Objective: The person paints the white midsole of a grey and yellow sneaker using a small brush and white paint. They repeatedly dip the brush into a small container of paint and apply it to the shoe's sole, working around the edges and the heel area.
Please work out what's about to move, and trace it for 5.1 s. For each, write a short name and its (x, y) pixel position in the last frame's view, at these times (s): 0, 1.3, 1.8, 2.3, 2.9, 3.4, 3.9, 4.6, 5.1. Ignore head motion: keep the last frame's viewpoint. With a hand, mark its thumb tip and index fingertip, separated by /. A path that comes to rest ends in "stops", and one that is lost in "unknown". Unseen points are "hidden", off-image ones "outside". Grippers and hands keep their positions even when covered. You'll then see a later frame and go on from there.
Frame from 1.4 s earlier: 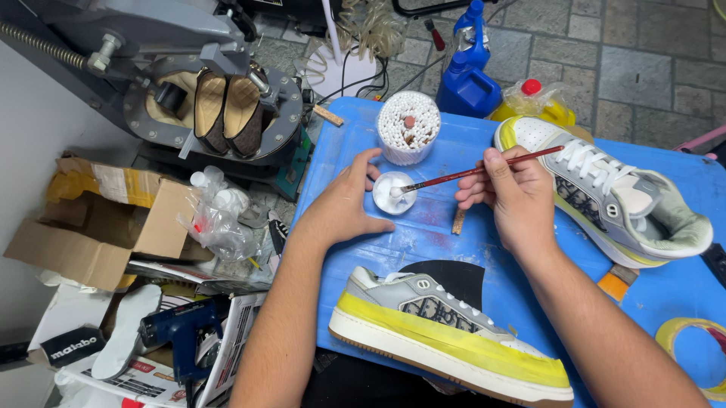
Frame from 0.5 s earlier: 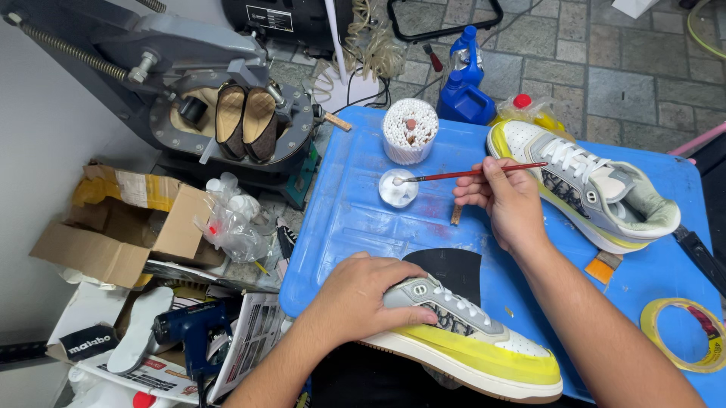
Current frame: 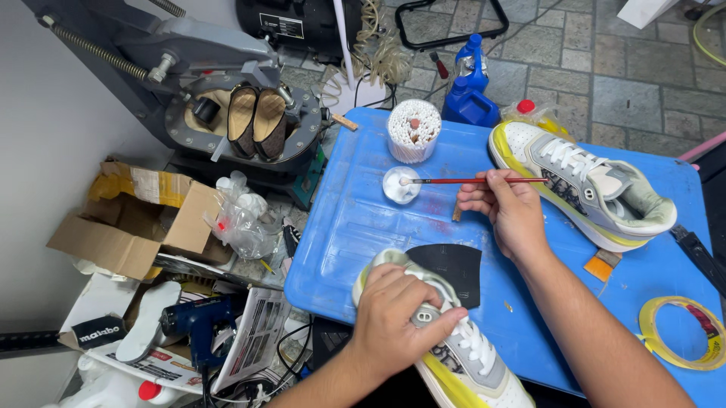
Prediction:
red-handled paintbrush: (472, 180) (483, 185) (585, 226) (552, 329) (550, 330) (553, 327) (566, 318) (569, 307) (577, 299)
grey and yellow sneaker: (445, 346) (419, 331) (416, 283) (445, 267) stops
left hand: (458, 316)/(431, 309) (449, 313)/(441, 288) (434, 252)/(432, 235) (467, 236)/(468, 223) (469, 232)/(471, 218) stops
right hand: (494, 172)/(479, 177) (503, 183)/(491, 183) (637, 231)/(608, 231) (589, 327)/(568, 323) (577, 331)/(559, 325) (577, 328)/(560, 323) (589, 322)/(575, 314) (593, 307)/(577, 302) (603, 295)/(585, 293)

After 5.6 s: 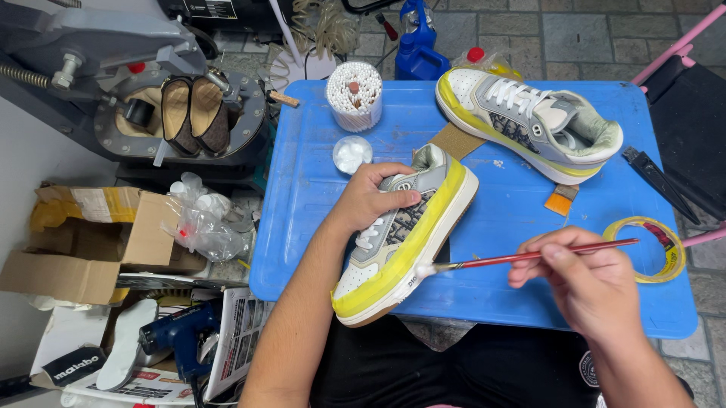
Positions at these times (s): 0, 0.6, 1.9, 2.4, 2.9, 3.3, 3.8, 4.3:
red-handled paintbrush: (528, 256) (531, 245) (521, 247) (526, 244) (519, 252) (527, 247) (547, 243) (547, 235)
left hand: (418, 199)/(421, 183) (417, 201)/(420, 182) (409, 212)/(416, 196) (408, 211)/(415, 196) (409, 211)/(415, 196) (411, 210)/(418, 194) (409, 211)/(417, 195) (404, 209)/(412, 193)
right hand: (553, 248)/(537, 249) (554, 238)/(539, 238) (542, 248)/(536, 240) (547, 244)/(541, 237) (543, 250)/(534, 243) (548, 247)/(542, 240) (568, 243)/(560, 236) (560, 237)/(557, 230)

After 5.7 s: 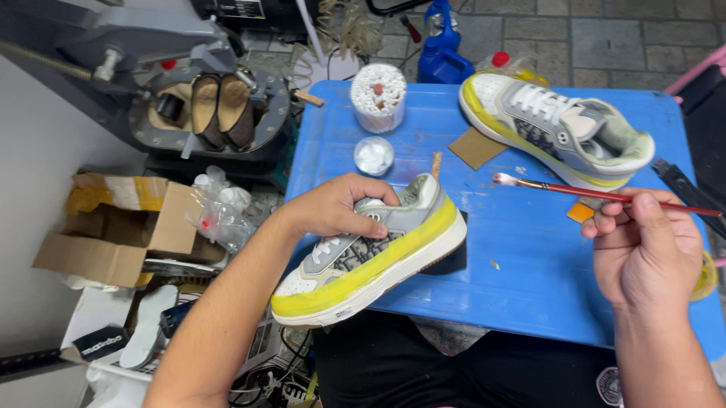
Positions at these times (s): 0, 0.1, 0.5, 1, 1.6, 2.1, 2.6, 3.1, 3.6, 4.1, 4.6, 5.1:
red-handled paintbrush: (607, 196) (588, 181) (537, 170) (458, 271) (530, 178) (411, 146) (416, 148) (455, 139) (495, 238) (499, 240) (502, 240) (507, 242)
grey and yellow sneaker: (372, 255) (361, 256) (339, 256) (339, 250) (340, 252) (337, 247) (338, 242) (335, 241) (337, 239) stops
left hand: (384, 235)/(395, 219) (375, 243)/(388, 229) (362, 240)/(376, 225) (363, 229)/(373, 221) (360, 233)/(375, 210) (359, 235)/(377, 204) (355, 228)/(368, 201) (352, 223)/(365, 200) (365, 221)/(364, 199) stops
right hand: (642, 201)/(628, 214) (622, 184)/(610, 195) (567, 169)/(554, 177) (476, 274)/(466, 265) (557, 179)/(552, 183) (412, 149)/(412, 144) (418, 148)/(417, 148) (483, 133)/(474, 136) (524, 236)/(511, 233) (514, 240)/(506, 237) (517, 241)/(510, 237) (524, 243)/(518, 240)

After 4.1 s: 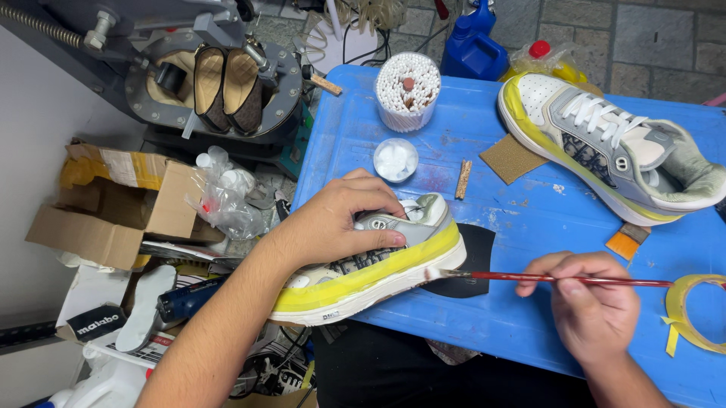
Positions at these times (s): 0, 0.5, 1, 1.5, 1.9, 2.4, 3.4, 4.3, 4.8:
red-handled paintbrush: (549, 278) (555, 281) (560, 283) (566, 288) (573, 304) (566, 313) (576, 268) (627, 264) (591, 195)
grey and yellow sneaker: (369, 263) (370, 263) (372, 263) (375, 262) (373, 264) (374, 264) (379, 265) (376, 266) (378, 286)
left hand: (401, 247)/(401, 220) (403, 247)/(403, 220) (404, 247)/(403, 221) (406, 246)/(406, 220) (405, 244)/(404, 219) (405, 243)/(404, 220) (406, 243)/(409, 219) (405, 244)/(407, 221) (399, 299)/(400, 278)
right hand: (568, 281)/(558, 275) (575, 286)/(567, 280) (582, 288)/(574, 282) (582, 295)/(578, 283) (587, 314)/(581, 303) (580, 324)/(576, 309) (595, 273)/(591, 264) (654, 272)/(642, 276) (611, 199)/(600, 195)

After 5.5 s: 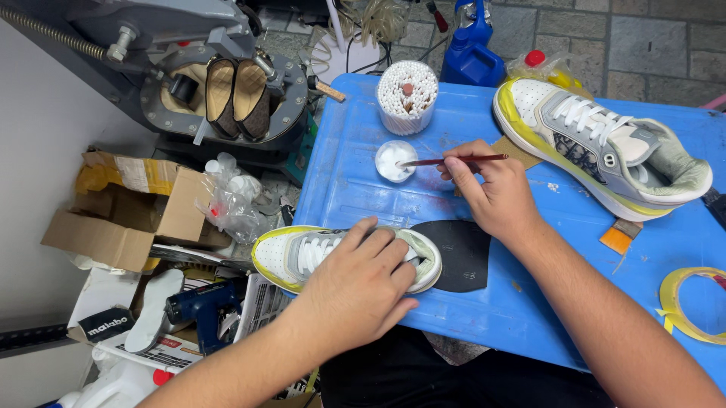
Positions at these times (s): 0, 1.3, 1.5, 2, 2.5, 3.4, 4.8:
red-handled paintbrush: (453, 161) (602, 188) (605, 260) (566, 283) (564, 279) (581, 270) (578, 260)
grey and yellow sneaker: (346, 261) (343, 238) (345, 249) (354, 255) (356, 259) (357, 261) (365, 263)
left hand: (409, 312)/(401, 278) (414, 231)/(375, 229) (413, 222)/(369, 225) (427, 232)/(382, 236) (433, 243)/(382, 244) (438, 247)/(386, 248) (432, 239)/(382, 242)
right hand: (452, 161)/(450, 161) (641, 190)/(621, 199) (664, 257)/(634, 267) (598, 295)/(580, 282) (597, 287)/(580, 280) (608, 277)/(591, 278) (609, 264)/(594, 267)

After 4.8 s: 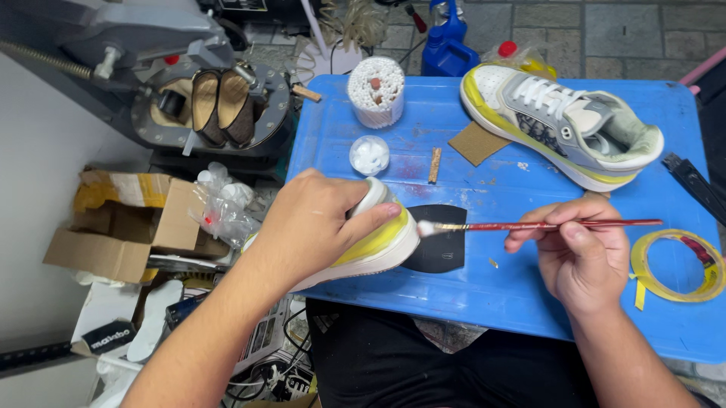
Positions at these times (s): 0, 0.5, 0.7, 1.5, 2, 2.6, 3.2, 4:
red-handled paintbrush: (540, 226) (556, 186) (529, 165) (416, 137) (427, 141) (559, 137) (693, 340) (719, 391)
grey and yellow sneaker: (337, 238) (334, 262) (324, 309) (391, 285) (371, 279) (410, 270) (496, 236) (537, 244)
left hand: (396, 210)/(353, 219) (362, 298)/(315, 271) outside/(278, 351) (313, 352)/(334, 331) (289, 344)/(316, 305) (344, 320)/(364, 294) (506, 262)/(499, 243) (565, 273)/(538, 255)
right hand: (567, 226)/(555, 230) (586, 187)/(575, 189) (549, 165)/(539, 160) (416, 143)/(415, 141) (428, 142)/(428, 147) (616, 137)/(593, 140) outside outside

